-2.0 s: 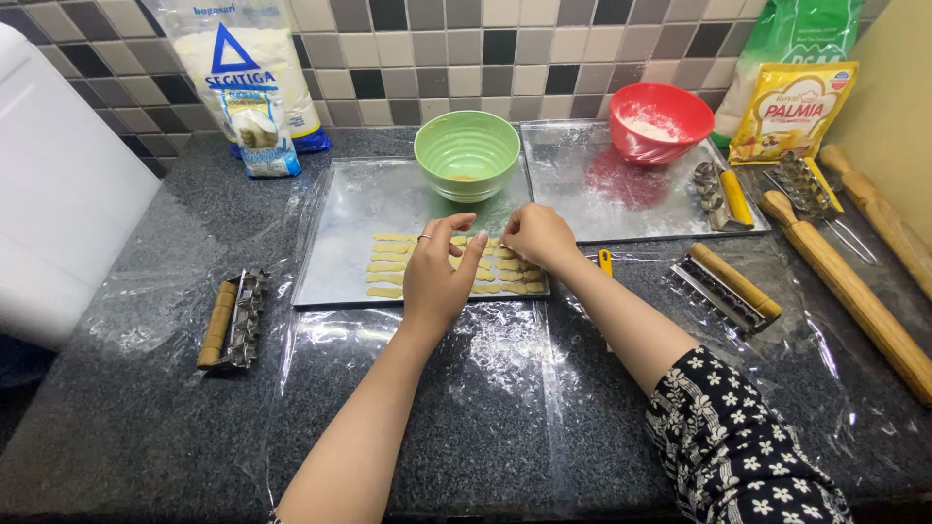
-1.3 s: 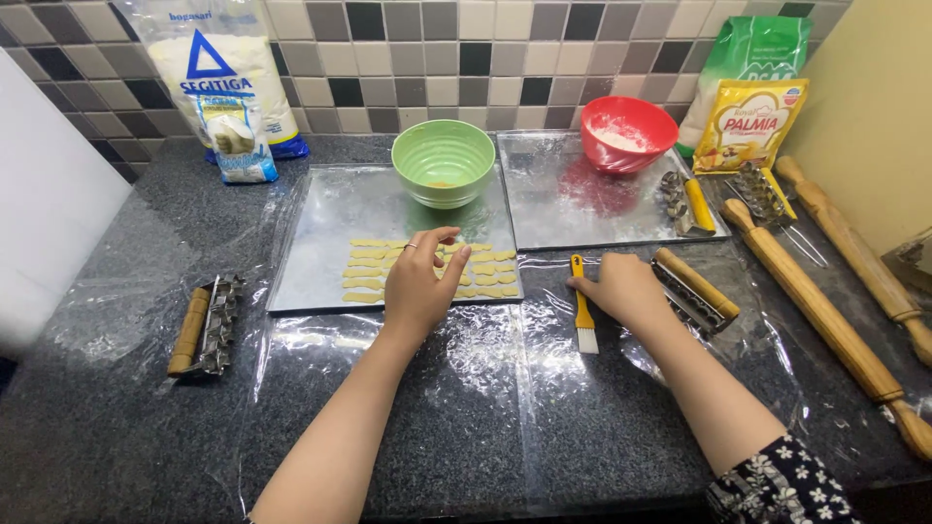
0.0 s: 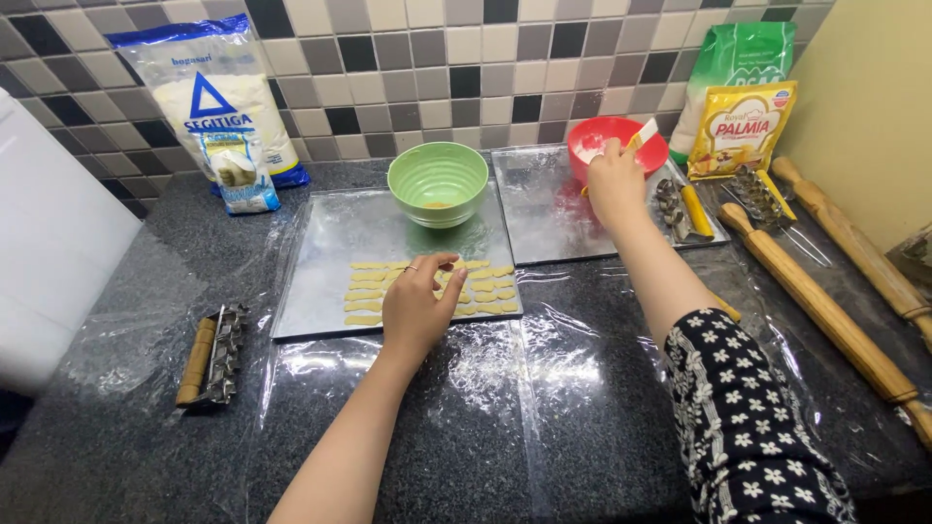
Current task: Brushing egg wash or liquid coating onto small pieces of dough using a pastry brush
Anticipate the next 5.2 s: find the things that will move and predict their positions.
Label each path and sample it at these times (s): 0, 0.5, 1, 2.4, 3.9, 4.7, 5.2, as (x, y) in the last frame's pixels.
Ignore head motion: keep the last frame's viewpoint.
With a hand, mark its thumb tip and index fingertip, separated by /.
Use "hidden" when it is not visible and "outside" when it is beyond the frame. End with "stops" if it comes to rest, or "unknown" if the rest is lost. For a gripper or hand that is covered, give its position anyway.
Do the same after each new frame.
yellow-handled pastry brush: (622, 156) (617, 192) (620, 193) (614, 186) (648, 185) (632, 196) (631, 198)
red bowl of flour: (616, 151) (583, 185) stops
left hand: (464, 273)/(455, 263) (454, 271)/(427, 223) (445, 239)/(410, 193) (398, 262)/(390, 246) (406, 264)/(400, 250) stops
right hand: (605, 165)/(606, 167) (594, 167)/(601, 170) (616, 164)/(605, 170) (585, 190)/(588, 186) (649, 212)/(649, 207) (641, 218)/(640, 216) (642, 216)/(645, 214)

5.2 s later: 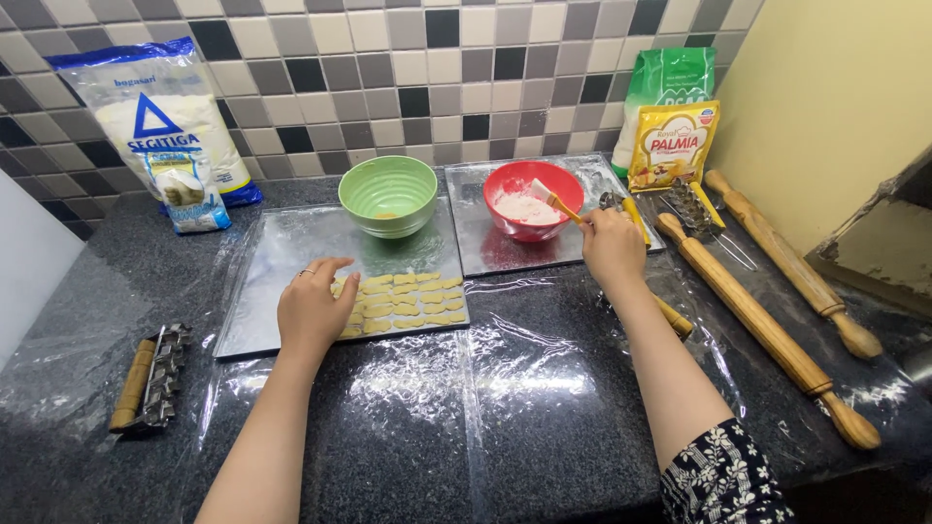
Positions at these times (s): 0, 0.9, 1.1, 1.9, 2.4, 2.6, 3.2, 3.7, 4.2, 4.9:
yellow-handled pastry brush: (565, 210) (565, 205) (567, 204) (568, 203) (565, 205) (565, 207) (568, 209) (577, 207) (576, 211) (496, 242)
left hand: (354, 277)/(349, 266) (359, 279)/(355, 273) (346, 275)/(347, 271) (302, 262)/(307, 265) (323, 264)/(322, 271) (326, 268)/(326, 274) (330, 270)/(331, 275) (334, 270)/(334, 275) stops
right hand: (583, 226)/(586, 225) (589, 219)/(587, 217) (589, 217)/(587, 216) (588, 221)/(587, 218) (583, 221)/(581, 217) (583, 221)/(581, 218) (586, 222)/(584, 219) (590, 222)/(590, 221) (591, 220)/(591, 219) (512, 243)/(516, 245)

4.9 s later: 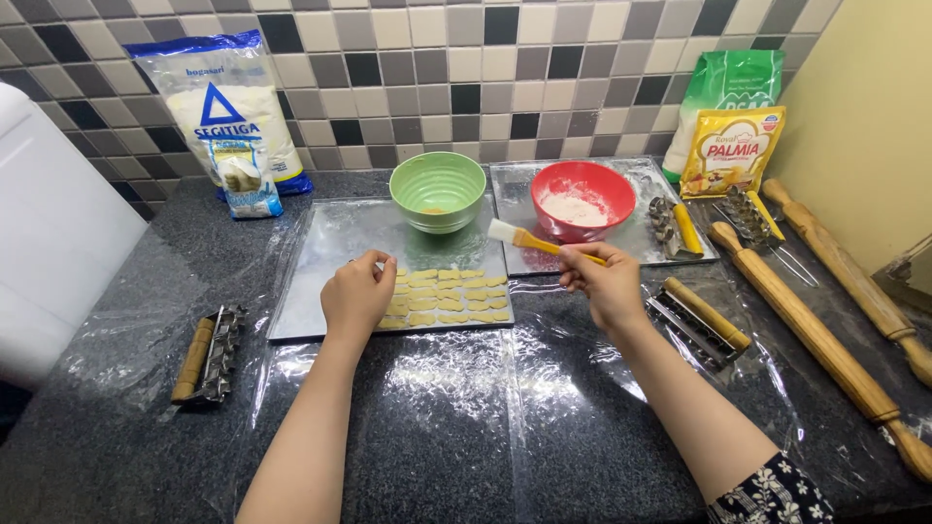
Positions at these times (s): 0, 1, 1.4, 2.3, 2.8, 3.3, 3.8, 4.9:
yellow-handled pastry brush: (546, 246) (631, 215) (561, 250) (535, 259) (535, 267) (532, 275) (540, 269) (530, 281)
left hand: (389, 266)/(389, 269) (394, 268)/(392, 272) (423, 293)/(423, 290) (423, 296)/(426, 291) (427, 297)/(431, 292) (434, 303)/(433, 307) stops
right hand: (563, 248)/(565, 250) (649, 216)/(652, 216) (579, 239)/(594, 239) (559, 249)/(546, 241) (549, 264)/(541, 259) (544, 271)/(533, 266) (554, 266)/(543, 261) (543, 274)/(533, 272)

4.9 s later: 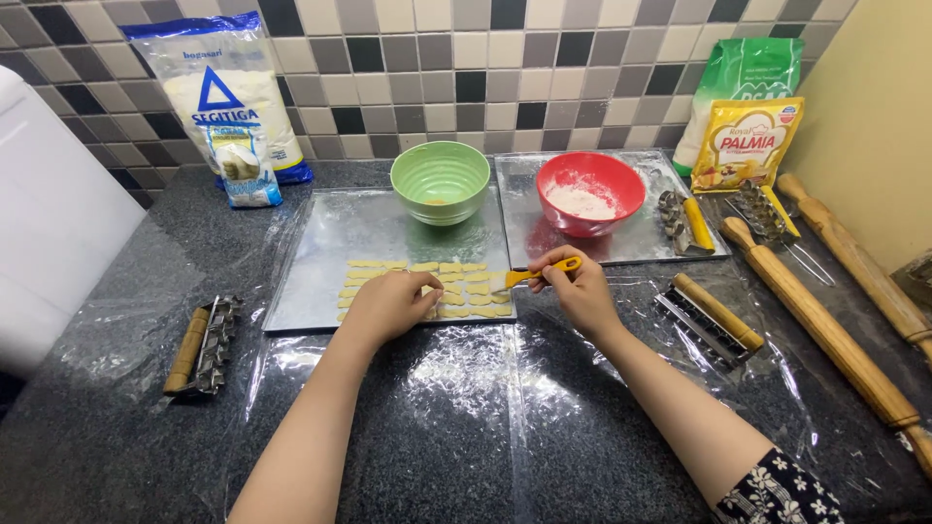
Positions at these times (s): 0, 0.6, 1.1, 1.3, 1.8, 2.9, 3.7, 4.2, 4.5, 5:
yellow-handled pastry brush: (534, 274) (541, 271) (552, 265) (572, 247) (543, 272) (555, 268) (546, 279) (548, 280) (550, 279) (554, 258)
right hand: (547, 267)/(537, 265) (554, 262)/(546, 261) (564, 254)/(556, 251) (593, 235)/(585, 228) (554, 257)/(551, 249) (569, 255)/(566, 250) (556, 264)/(552, 258) (558, 265)/(552, 259) (562, 263)/(555, 258) (576, 245)/(573, 242)

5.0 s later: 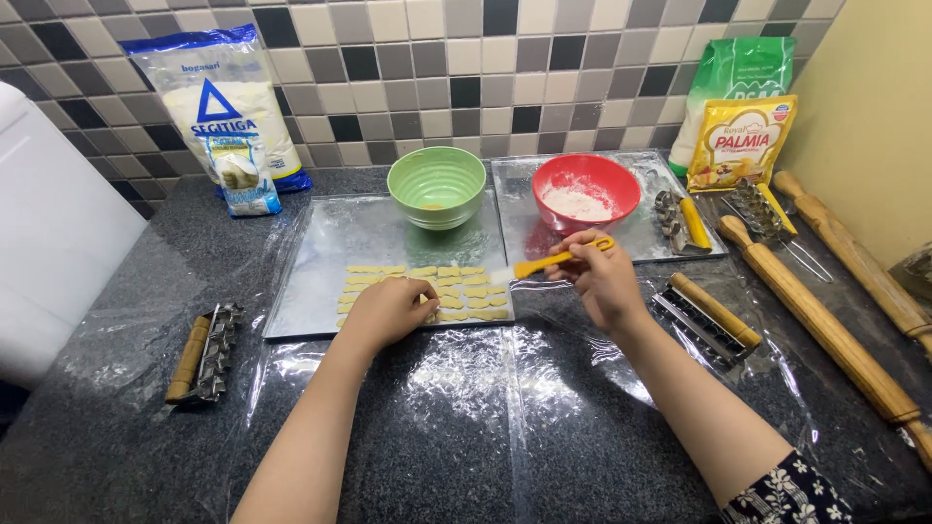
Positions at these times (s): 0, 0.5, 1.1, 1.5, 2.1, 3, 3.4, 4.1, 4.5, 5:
yellow-handled pastry brush: (550, 261) (513, 285) (518, 286) (524, 282) (529, 282) (527, 280) (529, 279) (533, 272) (522, 276) (523, 277)
left hand: (432, 307)/(430, 305) (433, 305)/(432, 304) (433, 305)/(432, 304) (434, 316)/(437, 312) (433, 313)/(437, 306) (444, 318)/(464, 308) (443, 317)/(463, 308) (442, 314)/(460, 303) (464, 309)/(463, 299) (465, 311)/(465, 298)
right hand: (572, 247)/(569, 244) (527, 270)/(521, 266) (528, 271)/(524, 266) (536, 267)/(531, 263) (540, 266)/(536, 267) (541, 265)/(534, 267) (542, 264)/(536, 267) (547, 260)/(541, 261) (539, 266)/(528, 266) (539, 267)/(527, 268)

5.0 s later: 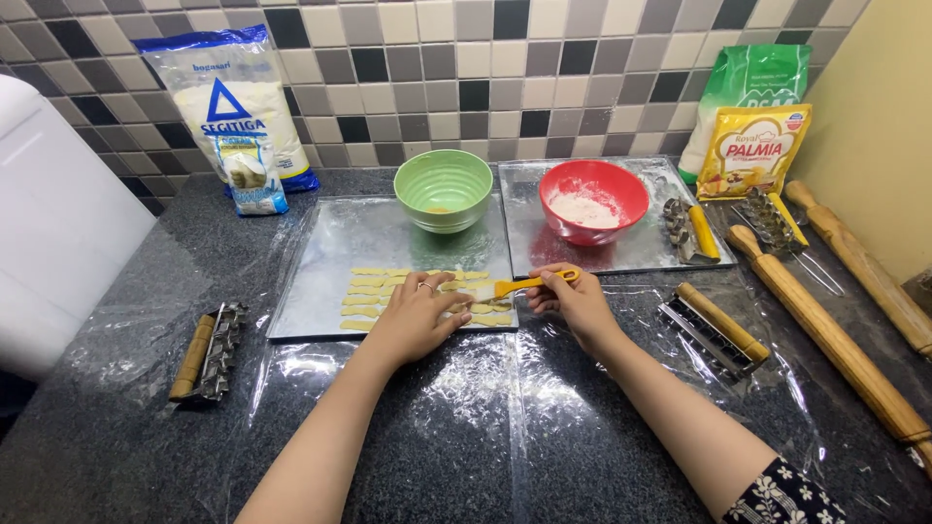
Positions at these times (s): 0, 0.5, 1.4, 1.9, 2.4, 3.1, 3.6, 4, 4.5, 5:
yellow-handled pastry brush: (527, 282) (533, 281) (532, 258) (532, 265) (516, 267) (519, 265) (526, 264) (526, 259) (512, 263) (520, 261)
left hand: (468, 316)/(469, 303) (468, 319)/(468, 305) (436, 295)/(442, 284) (449, 295)/(459, 290) (447, 300)/(456, 292) (452, 304)/(463, 292) (451, 301)/(461, 289) (445, 291)/(447, 268) (461, 298)/(460, 282) (462, 298)/(459, 282)
right hand: (544, 273)/(532, 274) (549, 271)/(537, 273) (569, 242)/(543, 248) (574, 241)/(544, 253) (543, 241)/(522, 256) (546, 238)/(525, 255) (554, 238)/(532, 255) (547, 239)/(535, 250) (529, 242)/(520, 253) (542, 240)/(531, 252)

